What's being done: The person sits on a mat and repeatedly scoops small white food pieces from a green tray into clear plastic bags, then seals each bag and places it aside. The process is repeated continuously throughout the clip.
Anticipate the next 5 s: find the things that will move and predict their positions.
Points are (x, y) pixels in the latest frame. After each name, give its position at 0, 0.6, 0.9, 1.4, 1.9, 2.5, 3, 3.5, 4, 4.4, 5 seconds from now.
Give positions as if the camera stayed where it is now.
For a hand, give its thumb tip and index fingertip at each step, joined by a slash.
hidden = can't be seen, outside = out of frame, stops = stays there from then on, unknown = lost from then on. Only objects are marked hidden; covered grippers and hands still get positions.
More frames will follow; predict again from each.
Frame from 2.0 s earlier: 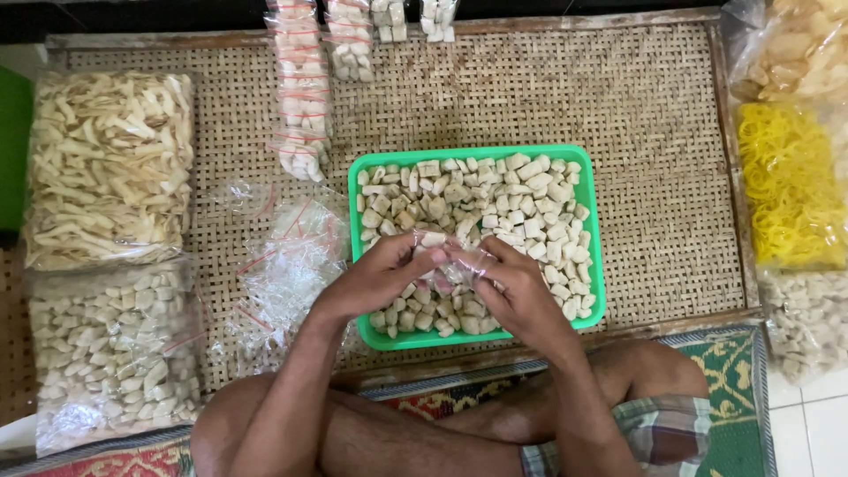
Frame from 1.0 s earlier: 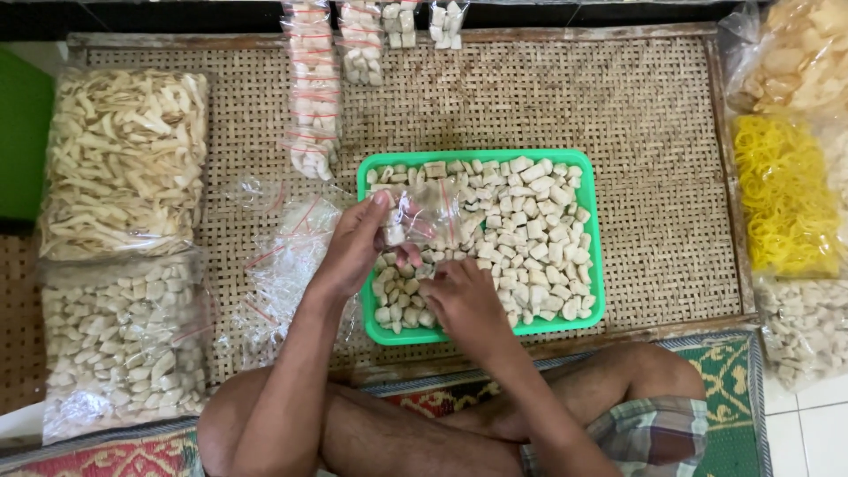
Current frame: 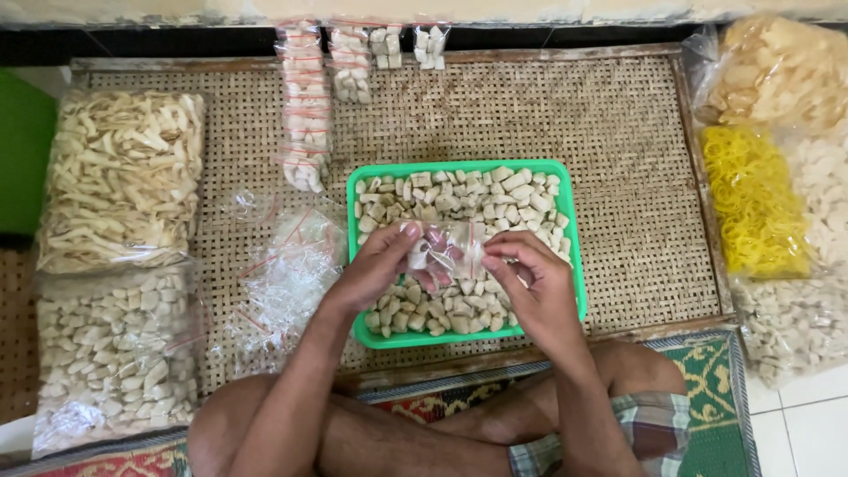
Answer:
small clear zip bag: (445, 250) (456, 259) (459, 257) (462, 261) (403, 217) (402, 222) (415, 230) (439, 245) (451, 251) (456, 254) (441, 241)
small white food piece: (474, 252) (463, 257) (465, 245) (465, 245) (387, 203) (387, 207) (400, 214) (426, 229) (442, 235) hidden hidden
small white food piece: hidden hidden hidden hidden hidden hidden (493, 240) (462, 242) (466, 239) (466, 250) hidden
left hand: (417, 226)/(438, 242) (439, 240)/(460, 247) (440, 238)/(452, 262) (444, 253)/(450, 276) (384, 212)/(399, 210) (384, 210)/(407, 204) (398, 218)/(424, 215) (414, 241)/(424, 249) (442, 243)/(453, 259) (445, 249)/(456, 268) (450, 250)/(450, 245)
right hand: (486, 261)/(481, 253) (479, 264)/(468, 243) (484, 255)/(483, 250) (472, 254)/(471, 251) (473, 249)/(465, 231) (397, 292)/(398, 289) (495, 250)/(508, 234) (469, 250)/(475, 246) (460, 247)/(471, 231) (468, 251)/(474, 256) (470, 251)/(462, 241)

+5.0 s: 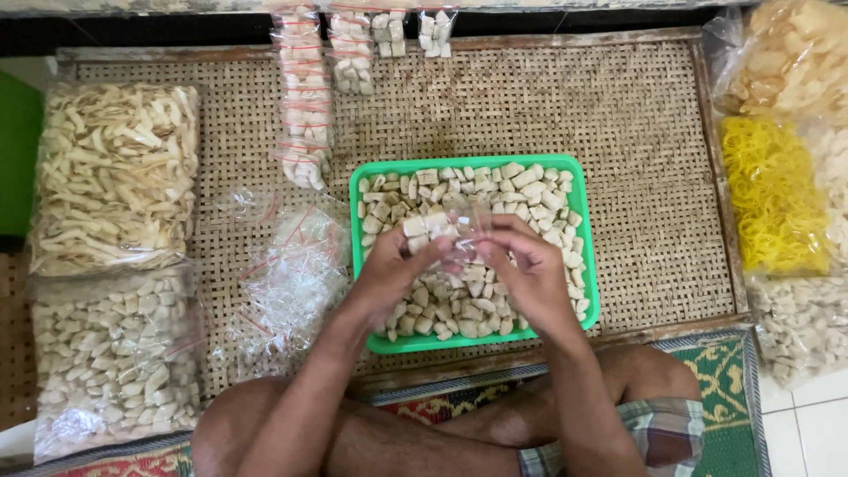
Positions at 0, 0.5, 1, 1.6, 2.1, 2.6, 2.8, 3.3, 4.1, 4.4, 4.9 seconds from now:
small clear zip bag: (444, 235) (405, 218) (402, 222) (423, 238) (439, 249) (447, 252) (452, 248) (457, 258) (381, 209) stops
small white food piece: hidden hidden hidden (505, 245) (468, 254) (456, 265) (463, 262) (456, 272) hidden hidden hidden
left hand: (453, 244)/(453, 238) (400, 235)/(405, 218) (396, 226)/(410, 204) (412, 250)/(420, 230) (442, 256)/(449, 235) (447, 258)/(451, 243) (451, 256)/(455, 243) (444, 253)/(458, 246) (377, 214)/(388, 192) (375, 220)/(383, 201) (382, 214)/(393, 196)
right hand: (474, 245)/(465, 235) (424, 306)/(414, 300) (396, 317)/(399, 309) (516, 255)/(515, 238) (486, 252)/(480, 247) (454, 283)/(455, 252) (466, 272)/(472, 255) (481, 277)/(470, 272) (411, 282)/(400, 270) (395, 273)/(394, 271) (397, 278)/(402, 264)

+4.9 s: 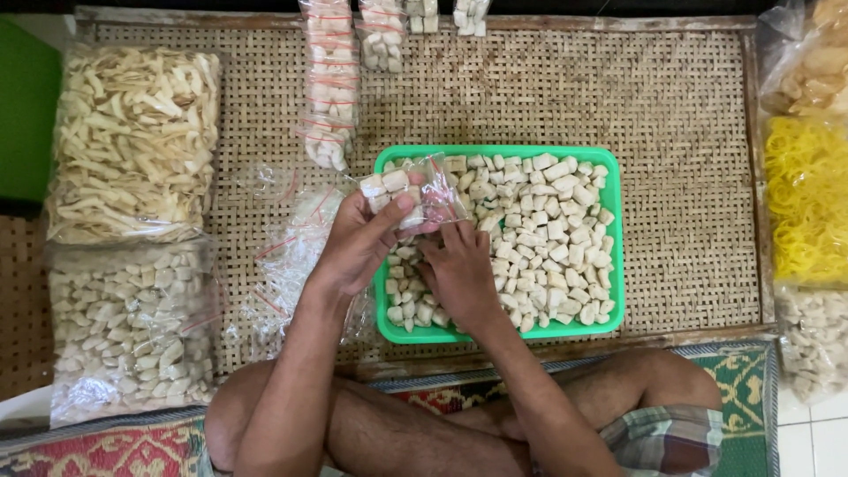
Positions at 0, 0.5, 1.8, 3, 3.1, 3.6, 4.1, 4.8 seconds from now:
small clear zip bag: (413, 197) (423, 209) (460, 241) (439, 254) (435, 252) (407, 224) (417, 226) (458, 256)
small white food piece: hidden (463, 253) (480, 229) (450, 237) (438, 233) (402, 201) (411, 209) hidden
left hand: (413, 199)/(423, 180) (425, 211)/(438, 188) (480, 245)/(475, 218) (438, 243)/(442, 236) (449, 256)/(448, 239) (417, 222)/(409, 206) (422, 230)/(419, 207) (468, 262)/(472, 239)
right hand: (418, 264)/(425, 251) (462, 264)/(461, 251) (492, 244)/(493, 242) (480, 252)/(464, 243) (472, 247)/(452, 238) (419, 268)/(414, 260) (420, 269)/(423, 263) (489, 265)/(488, 253)

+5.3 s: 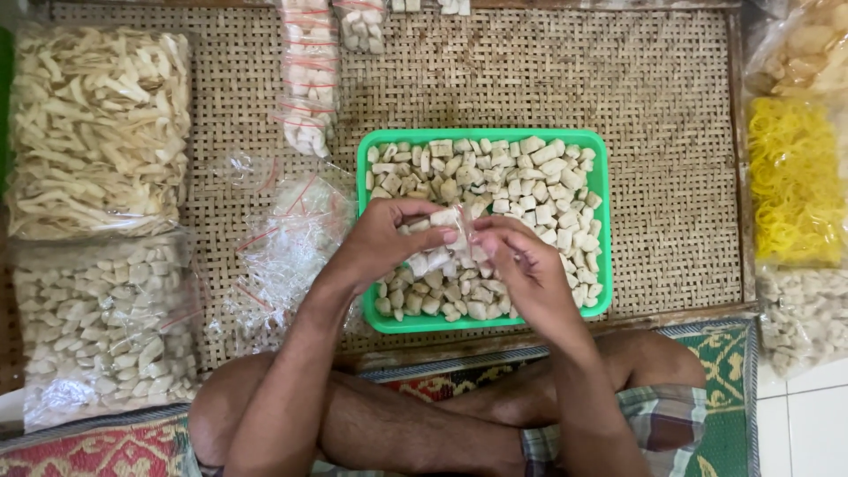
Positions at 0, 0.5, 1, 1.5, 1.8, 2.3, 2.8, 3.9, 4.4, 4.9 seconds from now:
small clear zip bag: (441, 240) (445, 245) (389, 199) (393, 212) (394, 211) (405, 227) (415, 236) (435, 270) (451, 271) (450, 271)
left hand: (448, 235)/(449, 216) (450, 262)/(454, 223) (416, 206)/(411, 178) (413, 210)/(410, 170) (415, 213)/(417, 186) (427, 236)/(433, 207) (438, 245)/(445, 215) (465, 243)/(460, 262) (462, 269)/(467, 246) (473, 293)/(476, 240)
right hand: (481, 239)/(464, 240) (469, 249)/(468, 237) (463, 243)/(452, 230) (426, 246)/(424, 251) (421, 253)/(417, 254) (461, 227)/(450, 216) (452, 218)/(444, 214) (469, 275)/(451, 253) (486, 272)/(461, 245) (487, 278)/(468, 252)

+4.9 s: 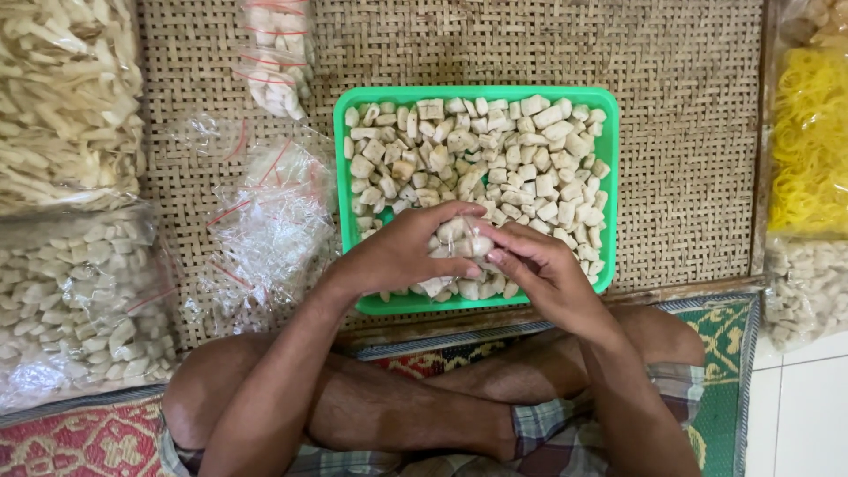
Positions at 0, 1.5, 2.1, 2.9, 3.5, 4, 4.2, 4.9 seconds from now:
left hand: (479, 278)/(483, 217) (468, 228)/(484, 225) (472, 220)/(487, 224) (467, 252)/(482, 226) (467, 251)/(477, 218) (459, 233)/(462, 210) (470, 239)/(475, 221) (479, 274)/(477, 219)
right hand: (495, 260)/(475, 230) (497, 256)/(479, 231) (479, 280)/(479, 255) (502, 267)/(473, 255) (501, 266)/(482, 266) (491, 245)/(488, 236) (496, 243)/(489, 242) (485, 250)/(482, 241)

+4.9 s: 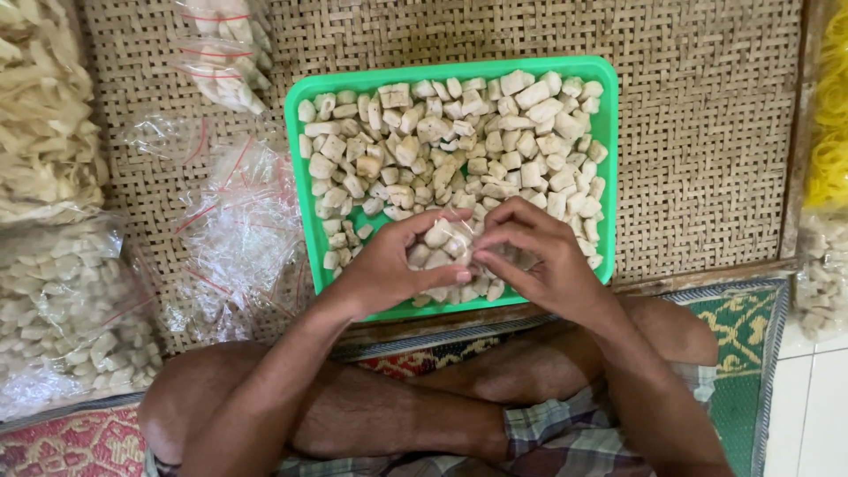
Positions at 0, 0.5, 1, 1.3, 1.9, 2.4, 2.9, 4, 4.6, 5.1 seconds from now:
small clear zip bag: (447, 248) (460, 256) (430, 242) (404, 252) outside outside outside (280, 87) stops
small clear zip bag: hidden hidden hidden hidden hidden hidden hidden (276, 229) (256, 239) (344, 358)
left hand: (468, 281)/(468, 218) (470, 255)/(475, 241) (426, 244)/(423, 215) (414, 254)/(408, 215) (336, 207)/(338, 192) (345, 201)/(346, 192) (349, 195)/(349, 182) (328, 252)/(289, 216) (240, 258)/(235, 248) (280, 370)/(288, 351)
right hand: (475, 254)/(471, 244) (483, 241)/(483, 227) (467, 211)/(450, 186) (430, 218)/(421, 207) outside outside outside (453, 301)/(452, 294) (439, 303)/(439, 300) (394, 360)/(376, 338)

